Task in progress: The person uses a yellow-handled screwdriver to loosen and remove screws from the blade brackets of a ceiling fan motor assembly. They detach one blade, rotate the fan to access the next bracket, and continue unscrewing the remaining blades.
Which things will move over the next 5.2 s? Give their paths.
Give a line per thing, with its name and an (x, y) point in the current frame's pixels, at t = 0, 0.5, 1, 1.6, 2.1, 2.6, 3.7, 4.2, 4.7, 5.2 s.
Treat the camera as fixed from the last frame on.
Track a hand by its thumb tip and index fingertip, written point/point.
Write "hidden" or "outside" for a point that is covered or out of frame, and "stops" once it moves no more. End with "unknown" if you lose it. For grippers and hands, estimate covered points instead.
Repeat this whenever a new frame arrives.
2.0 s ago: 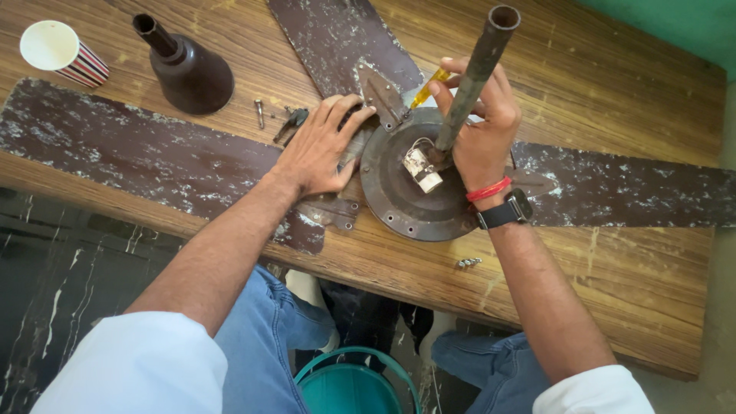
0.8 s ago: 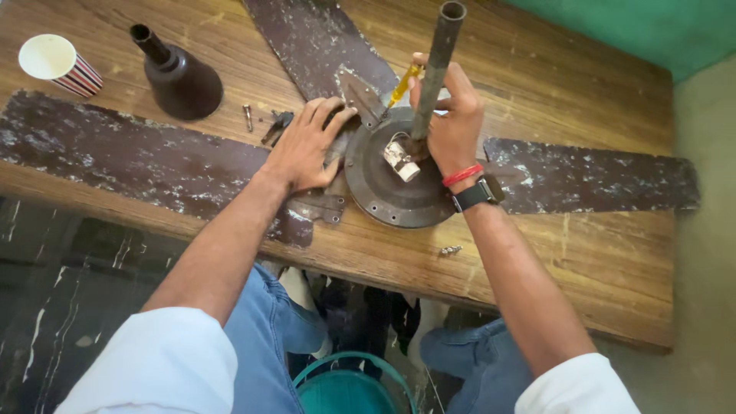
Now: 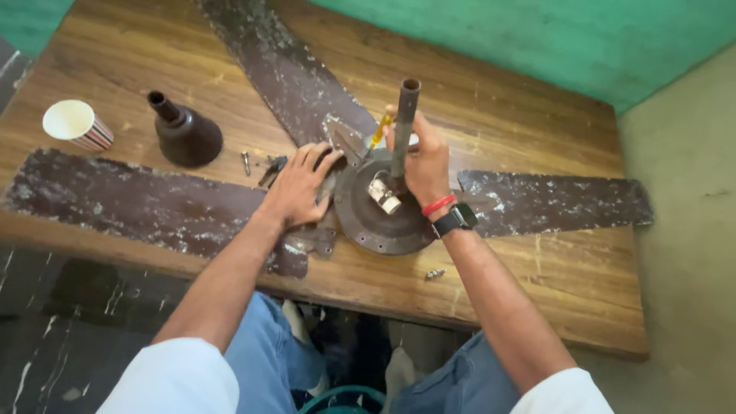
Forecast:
right hand: (387, 131)/(393, 106) (381, 139)/(388, 116) (388, 151)/(390, 122) (382, 142)/(383, 119) (386, 140)/(389, 117) (382, 137)/(389, 117) (381, 136)/(388, 116) (387, 133)/(390, 113) stops

